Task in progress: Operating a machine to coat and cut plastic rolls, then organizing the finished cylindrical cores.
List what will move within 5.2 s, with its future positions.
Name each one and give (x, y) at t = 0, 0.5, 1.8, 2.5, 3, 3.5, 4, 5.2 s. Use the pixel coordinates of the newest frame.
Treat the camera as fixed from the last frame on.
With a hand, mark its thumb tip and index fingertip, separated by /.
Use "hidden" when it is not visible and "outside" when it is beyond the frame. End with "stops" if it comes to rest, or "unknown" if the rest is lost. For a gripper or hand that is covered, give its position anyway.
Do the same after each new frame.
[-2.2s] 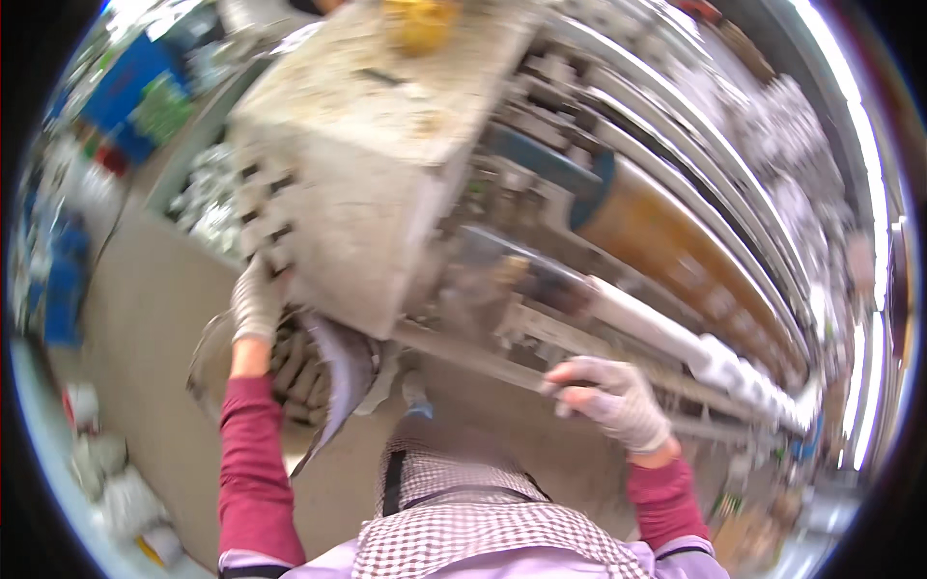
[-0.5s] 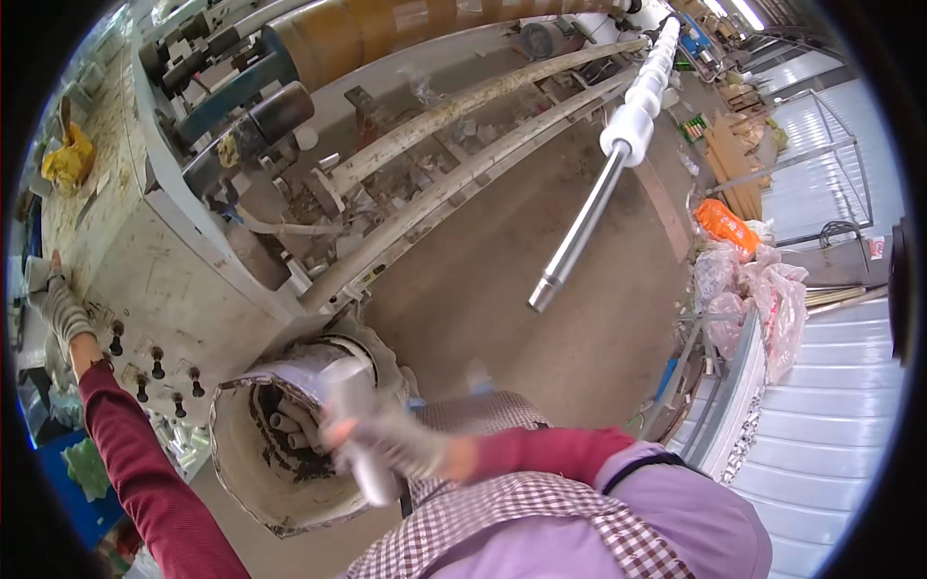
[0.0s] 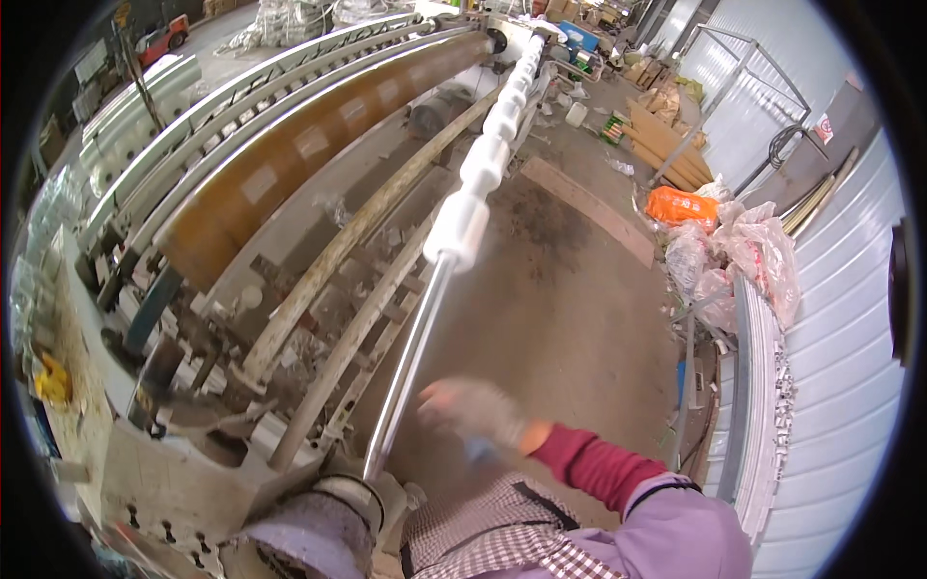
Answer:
steel winding shaft: (439, 282) (477, 196) (346, 355) (346, 355) (346, 355) (508, 159) (506, 111) (504, 121)
small plastic film roll: (456, 232) (423, 325) hidden hidden hidden hidden hidden hidden
small plastic film roll: (485, 164) (471, 202) hidden hidden hidden hidden hidden hidden
small plastic film roll: (503, 123) (505, 124) outside outside hidden hidden hidden hidden
small plastic film roll: (513, 97) (513, 97) (513, 97) (513, 97) (513, 97) (513, 97) (513, 97) (464, 346)
small plastic film roll: (521, 80) (521, 80) (521, 80) (521, 80) (521, 80) (521, 80) (521, 80) (492, 248)
small plastic film roll: hidden (525, 65) (525, 65) (525, 65) (525, 65) (525, 65) (525, 65) (513, 155)
small plastic film roll: hidden hidden hidden hidden hidden (524, 57) (524, 57) (523, 103)
small plastic film roll: hidden hidden hidden hidden hidden (531, 48) (531, 48) (527, 77)
small plastic film roll: hidden hidden hidden hidden hidden (538, 39) (538, 39) (529, 58)
left hand: (114, 512)/(97, 515) (361, 447)/(317, 426) unknown
right hand: (442, 401)/(425, 397) (506, 103)/(494, 114) outside outside outside (501, 356)/(491, 350) (537, 115)/(530, 119) (531, 50)/(522, 59)

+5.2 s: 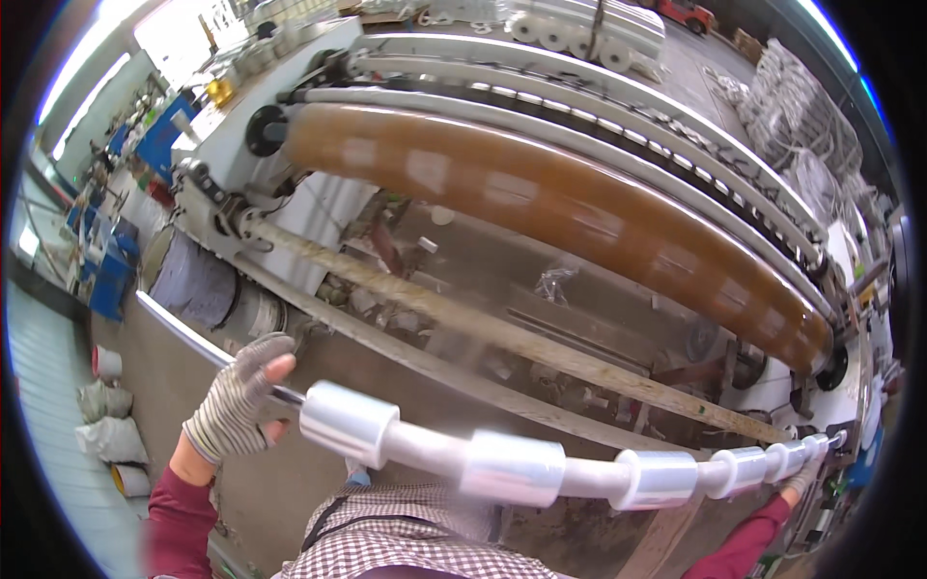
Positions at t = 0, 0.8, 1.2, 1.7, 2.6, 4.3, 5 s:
steel winding shaft: (427, 449) (182, 316) (182, 316) (182, 316) (182, 316) (197, 355) (123, 273)
small plastic film roll: (348, 423) (166, 302) hidden hidden hidden hidden hidden
small plastic film roll: (511, 468) (209, 339) (177, 317) (151, 290) (116, 283) hidden hidden
small plastic film roll: (655, 479) (267, 377) (177, 312) (176, 314) (132, 231) hidden hidden
small plastic film roll: (739, 472) (523, 469) (239, 349) (239, 349) (239, 349) (463, 469) (101, 239)
small plastic film roll: (784, 460) (615, 479) (261, 356) (261, 356) (261, 356) (442, 491) (103, 246)
small plastic film roll: (814, 449) (676, 478) (271, 356) (271, 356) (271, 356) (530, 532) (110, 255)
short cardboard core: (427, 449) (194, 329) (172, 314) (157, 282) (138, 273) hidden hidden
short cardboard core: (591, 479) (263, 373) (207, 339) (202, 336) (121, 216) hidden hidden
left hand: (282, 420)/(294, 364) (157, 317)/(168, 293) (156, 320)/(174, 307) (150, 286)/(162, 274) (126, 279)/(140, 284) (156, 274)/(184, 275) (120, 255)/(133, 248)
right hand: (826, 446)/(812, 438) (682, 479)/(680, 456) (256, 418)/(314, 379) (184, 328)/(203, 310) (124, 225)/(137, 215) (670, 534)/(663, 508) (146, 294)/(177, 287)

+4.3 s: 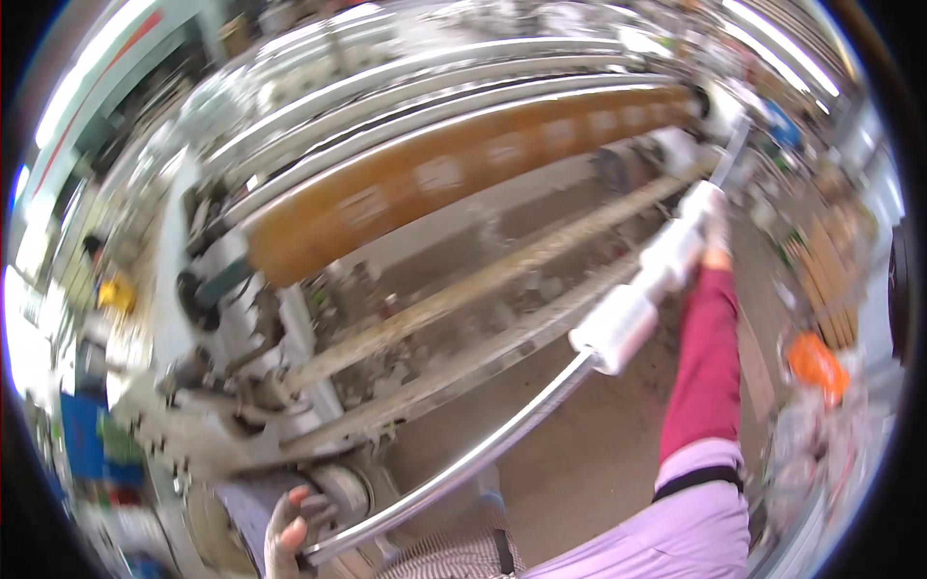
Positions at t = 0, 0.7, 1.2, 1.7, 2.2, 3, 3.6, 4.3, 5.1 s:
steel winding shaft: (565, 384) (583, 350) stops
small plastic film roll: (614, 329) outside outside hidden hidden hidden hidden hidden hidden
small plastic film roll: (672, 252) outside hidden hidden hidden hidden hidden hidden hidden
small plastic film roll: (701, 207) outside outside hidden hidden hidden hidden hidden hidden
left hand: (297, 530)/(308, 501) outside/(190, 576) outside outside/(161, 568) outside outside outside unknown
right hand: (712, 189)/(697, 193) (318, 565)/(321, 517) outside/(226, 559) (145, 558)/(149, 551) outside unknown

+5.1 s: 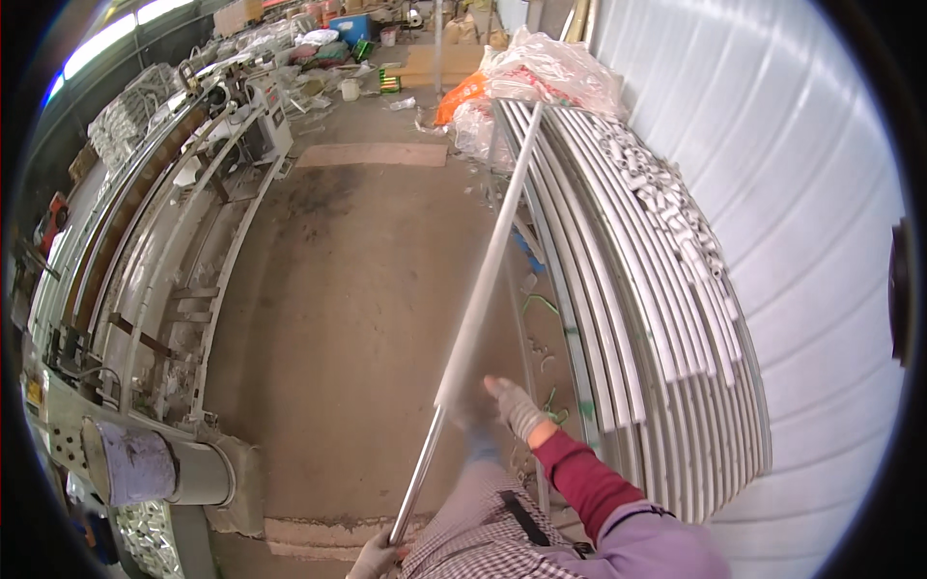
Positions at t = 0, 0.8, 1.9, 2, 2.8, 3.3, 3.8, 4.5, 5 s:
long steel rod: (432, 441) (394, 488) hidden hidden hidden hidden (85, 503) hidden hidden
long white core tube: (495, 246) (516, 264) (202, 445) (174, 482) (135, 505) (114, 488) (118, 295) (124, 203) (124, 203)
left hand: (410, 549)/(405, 541) (387, 533)/(388, 532) unknown
right hand: (490, 380)/(485, 390) (481, 279)/(477, 301) (155, 457)/(162, 472) (146, 521)/(154, 529) (117, 553)/(127, 559) (119, 551)/(123, 554) (82, 429)/(86, 443) outside/(141, 566) outside

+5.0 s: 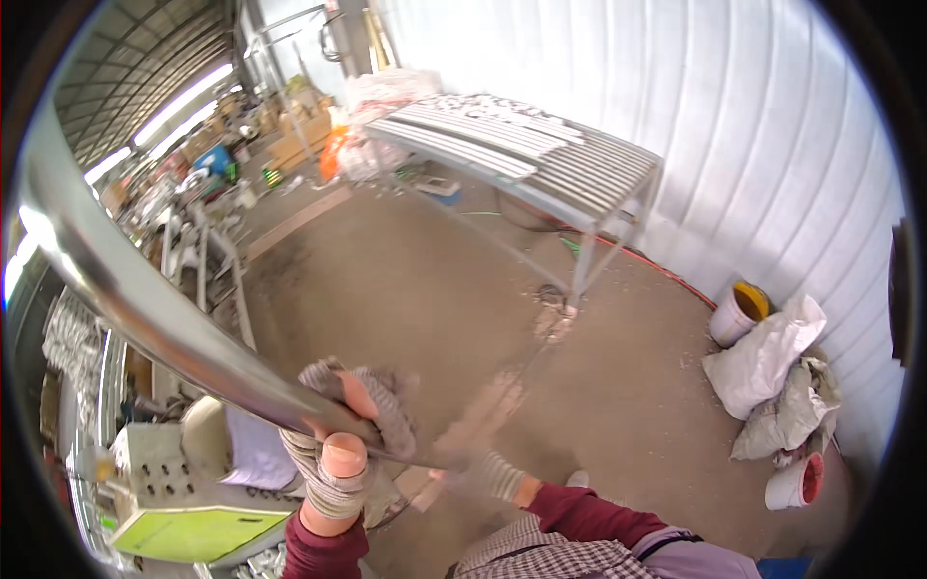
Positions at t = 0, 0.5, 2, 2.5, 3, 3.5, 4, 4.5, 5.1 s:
short white spacer sleeve: (114, 479) (114, 479) (114, 479) (114, 479) (114, 479) (114, 479) (114, 479) (114, 479) (130, 534)
long steel rod: (261, 391) (592, 250) (589, 235) (576, 204) (573, 227) (557, 173) hidden hidden hidden
left hand: (340, 452)/(354, 395) (547, 124)/(553, 138) (620, 236)/(618, 247) (665, 302)/(663, 307) (620, 245)/(613, 251) (549, 330)/(545, 341) (400, 334)/(400, 341) (234, 410)/(230, 427) (132, 521)/(130, 531)
right hand: (434, 475)/(441, 468) (685, 425)/(692, 428) (748, 349)/(749, 353) (629, 241)/(629, 243) (695, 324)/(691, 324) (574, 201)/(568, 179) (503, 253)/(492, 239) (251, 267)/(234, 257) (181, 312)/(179, 317)

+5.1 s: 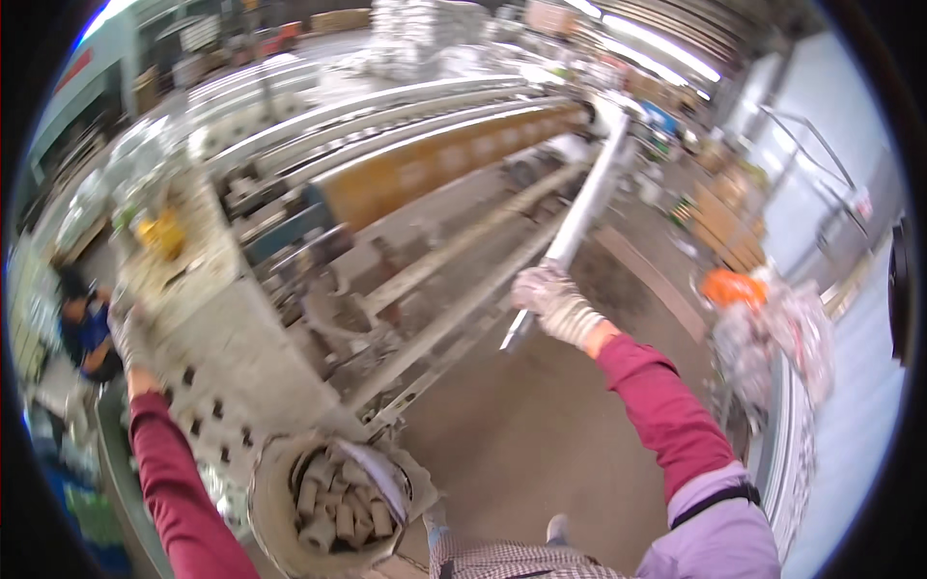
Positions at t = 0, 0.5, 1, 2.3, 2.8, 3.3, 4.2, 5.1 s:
steel winding shaft: (579, 217) (599, 229) (599, 244) (509, 199) (479, 194) (460, 159) stops
short white spacer sleeve: (122, 301) (418, 388) (495, 338) (419, 271) (381, 246) (358, 197) stops
long white core tube: (594, 188) (613, 205) (610, 231) (519, 188) (491, 183) (470, 152) stops
yellow glue pot: (161, 234) (161, 234) (161, 234) (161, 234) (161, 234) (161, 234) (164, 196) (476, 246)
wooden-handled glue brush: hidden (187, 187) (187, 187) (187, 187) (187, 187) (187, 187) (167, 170) (500, 232)
left hand: (137, 301)/(128, 293) (416, 406)/(397, 378) (508, 284)/(490, 258) (215, 436)/(216, 445) (220, 445)/(215, 451) (204, 396)/(204, 410) (154, 213)/(163, 226) (484, 260)/(479, 262)
right hand: (536, 306)/(526, 305) (548, 308)/(525, 293) (541, 370)/(527, 355) (459, 232)/(447, 231) (420, 205)/(408, 210) (439, 247)/(428, 252) (508, 286)/(501, 283) (495, 230)/(490, 226)

